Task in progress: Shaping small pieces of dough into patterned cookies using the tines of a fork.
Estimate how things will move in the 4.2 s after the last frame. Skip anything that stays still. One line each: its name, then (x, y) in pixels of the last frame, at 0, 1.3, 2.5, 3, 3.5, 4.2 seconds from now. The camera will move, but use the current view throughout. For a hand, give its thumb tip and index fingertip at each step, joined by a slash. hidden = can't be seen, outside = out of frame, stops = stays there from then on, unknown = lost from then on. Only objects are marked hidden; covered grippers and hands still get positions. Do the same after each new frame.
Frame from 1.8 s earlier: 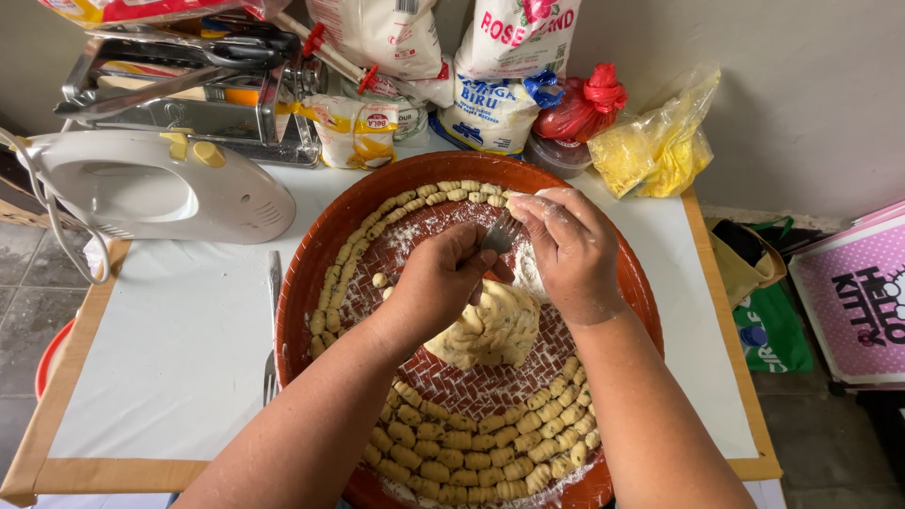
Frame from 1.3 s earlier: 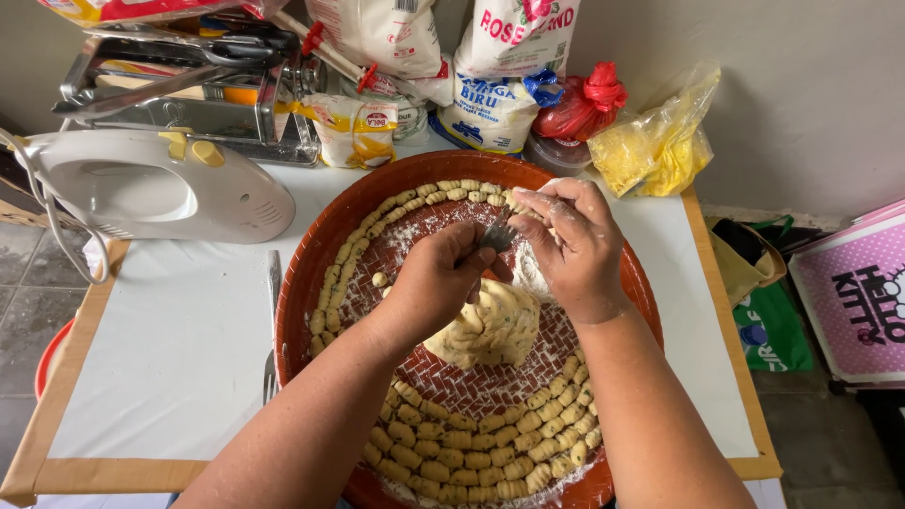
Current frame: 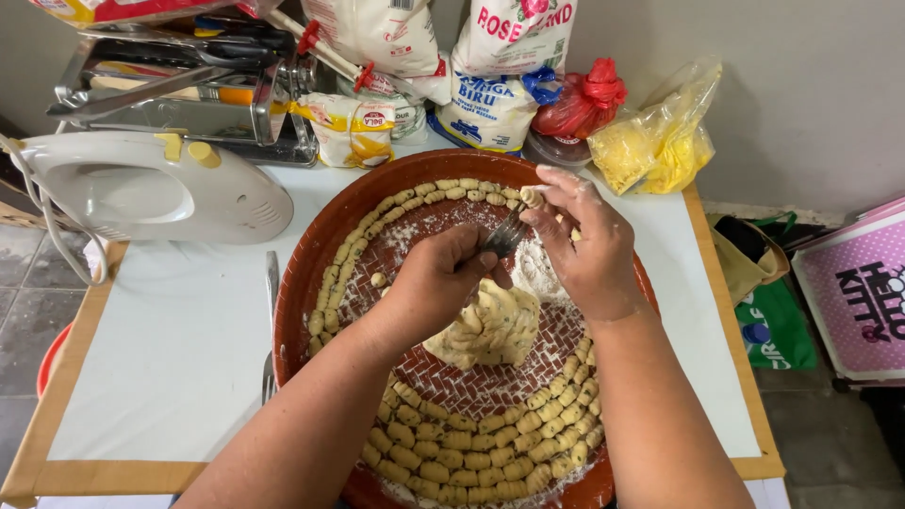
metal fork: (499, 242) (466, 214) (455, 205) (455, 206) (451, 203) (391, 171)
small dough piece: (532, 197) (605, 193) hidden hidden hidden hidden
left hand: (490, 258)/(502, 264) (461, 231)/(478, 230) (454, 223)/(470, 216) (456, 224)/(470, 217) (450, 218)/(464, 212) (396, 188)/(409, 171)
right hand: (527, 212)/(544, 181) (608, 194)/(601, 180) (587, 283)/(579, 272) (561, 270)/(548, 265) (558, 277)/(528, 258) (541, 267)/(536, 257)

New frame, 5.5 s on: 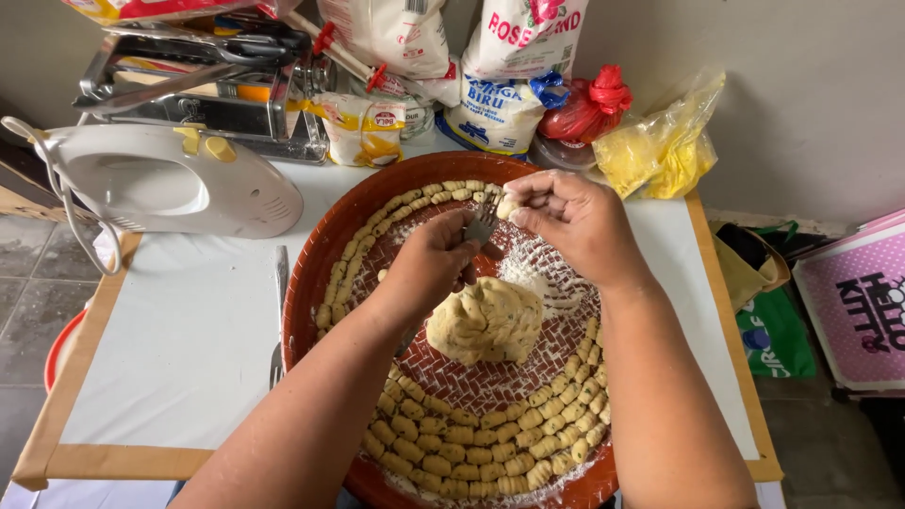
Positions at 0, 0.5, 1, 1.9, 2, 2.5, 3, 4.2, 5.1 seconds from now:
metal fork: (478, 230) (477, 231) hidden hidden hidden hidden hidden (494, 235) (496, 233)
small dough piece: (508, 206) (500, 220) (515, 209) (518, 224) (516, 222) (515, 214) (508, 220) (518, 217) (521, 207)
left hand: (471, 249)/(478, 225) (498, 232)/(497, 244) (510, 234)/(511, 254) (509, 246)/(508, 258) (506, 245)/(505, 253) (497, 224)/(504, 251) (489, 224)/(502, 247) (504, 241)/(506, 254) (504, 245)/(518, 243)
right hand: (517, 218)/(512, 194) (498, 225)/(494, 217) (504, 221)/(504, 191) (512, 202)/(507, 197) (518, 196)/(505, 194) (495, 235)/(492, 180) (515, 200)/(504, 167) (510, 207)/(502, 162) (505, 225)/(510, 155)

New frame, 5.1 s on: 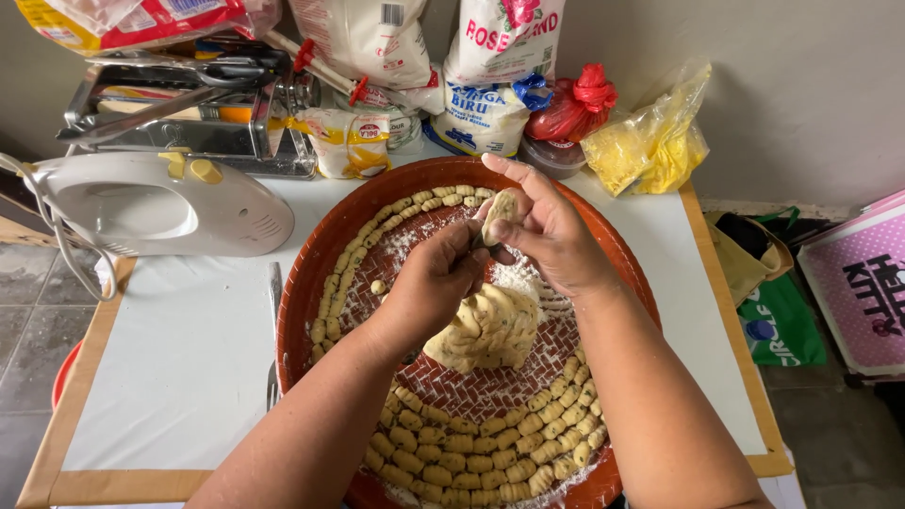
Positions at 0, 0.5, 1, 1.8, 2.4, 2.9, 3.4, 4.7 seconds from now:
small dough piece: (499, 215) (500, 220) (508, 221) (505, 217) (500, 211) (501, 201) (488, 197) (491, 193)
left hand: (489, 252)/(503, 249) (486, 248)/(504, 231) (486, 255)/(499, 224) (493, 254)/(502, 231) (491, 247)/(502, 236) (480, 256)/(490, 239) (473, 248)/(485, 223) (475, 247)/(492, 231)
right hand: (489, 231)/(492, 161) (503, 206)/(502, 150) (544, 179)/(504, 149) (490, 215)/(498, 149) (489, 227)/(500, 149) (490, 222)/(507, 148) (476, 229)/(499, 169) (485, 209)/(494, 206)

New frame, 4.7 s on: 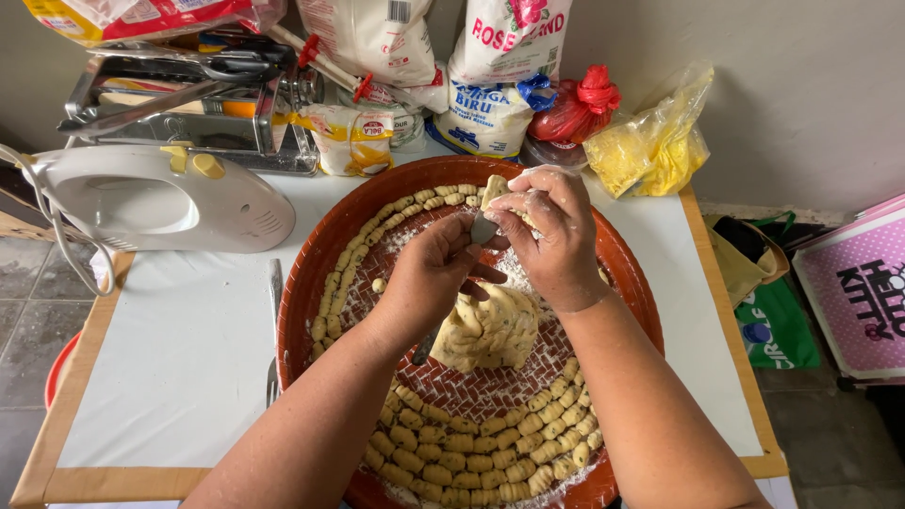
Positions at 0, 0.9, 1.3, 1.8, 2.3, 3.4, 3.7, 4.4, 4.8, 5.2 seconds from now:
metal fork: (481, 232) (484, 235) (487, 234) (487, 233) (489, 233) (492, 236) (494, 237) (501, 240) (502, 243) (508, 245)
small dough piece: (495, 194) (500, 191) (503, 189) (503, 191) (505, 189) (513, 194) (517, 192) (524, 190) (526, 191) (527, 198)
left hand: (478, 247)/(495, 231) (479, 250)/(496, 234) (480, 252)/(500, 236) (480, 251)/(499, 236) (479, 252)/(498, 236) (483, 256)/(505, 239) (482, 258)/(505, 241) (487, 261)/(505, 241) (488, 261)/(508, 247) (488, 266)/(506, 253)
right hand: (489, 209)/(498, 206) (488, 213)/(496, 199) (493, 211)/(500, 193) (494, 205)/(499, 195) (502, 196)/(506, 189) (512, 194)/(512, 181) (509, 198)/(517, 181) (522, 193)/(525, 174) (527, 199)/(522, 176) (535, 201)/(520, 186)

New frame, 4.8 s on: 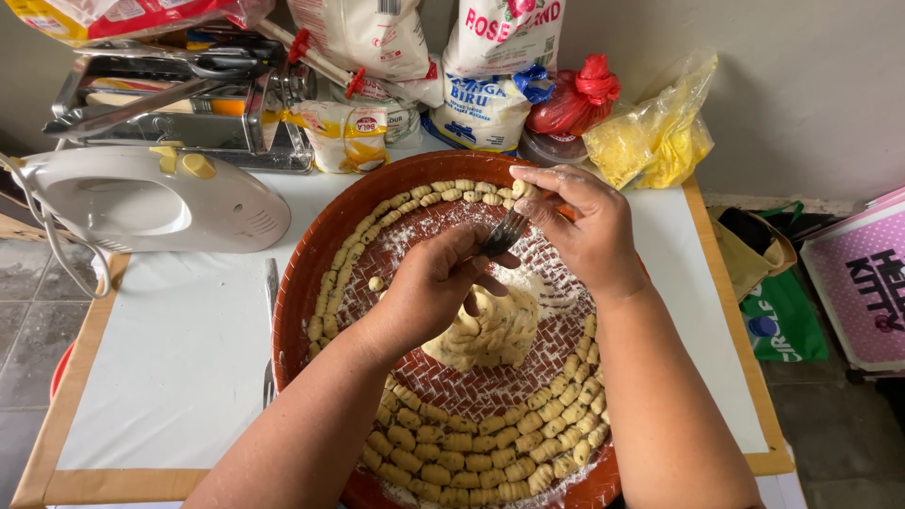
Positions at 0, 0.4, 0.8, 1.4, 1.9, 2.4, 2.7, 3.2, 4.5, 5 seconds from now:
metal fork: (498, 240) (504, 242) (473, 236) (451, 208) (446, 204) (396, 184) (350, 206) (367, 202) (461, 234) (476, 227)
small dough piece: (520, 187) (523, 194) (564, 162) (588, 252) (580, 259) hidden hidden hidden hidden hidden
left hand: (484, 259)/(504, 244) (484, 264)/(503, 250) (462, 250)/(480, 230) (444, 232)/(460, 208) (441, 227)/(455, 205) (395, 202)/(403, 170) (349, 186)/(343, 154) (366, 189)/(364, 159) (481, 236)/(479, 249) (482, 237)/(488, 249)
right hand: (522, 195)/(516, 171) (531, 196)/(516, 181) (566, 162)/(558, 151) (585, 259)/(588, 249) (577, 271)/(583, 256) (578, 268)/(582, 255) (517, 249)/(510, 234) (416, 309)/(405, 304) (481, 234)/(479, 212) (485, 229)/(485, 184)

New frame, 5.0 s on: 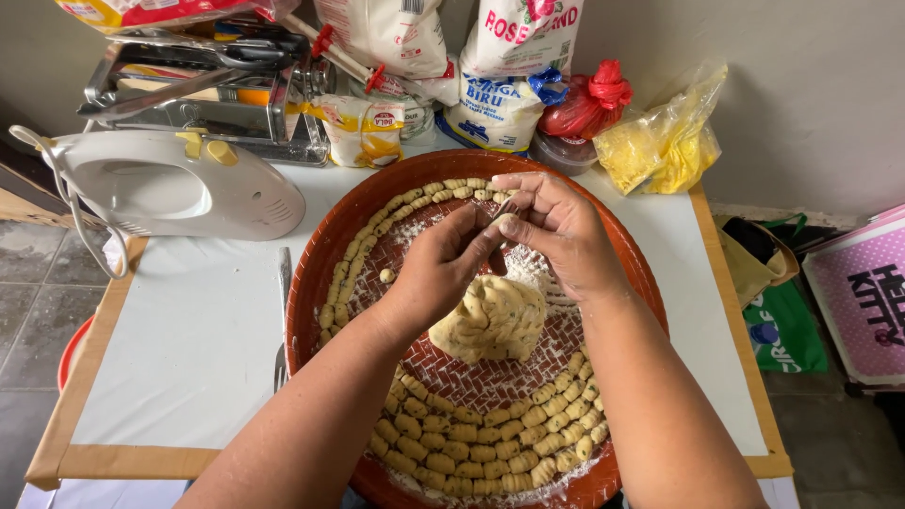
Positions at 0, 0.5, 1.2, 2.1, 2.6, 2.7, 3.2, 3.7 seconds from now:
left hand: (499, 229)/(504, 241) (510, 243)/(504, 253) (510, 248)/(509, 257) (507, 246)/(508, 253) (500, 227)/(505, 244) (495, 224)/(502, 244) (482, 215)/(496, 235) (505, 238)/(493, 246)
right hand: (502, 222)/(502, 179) (506, 222)/(503, 184) (512, 207)/(515, 175) (518, 192)/(509, 166) (494, 224)/(509, 154) (495, 220)/(510, 154) (490, 231)/(508, 153) (504, 217)/(509, 155)

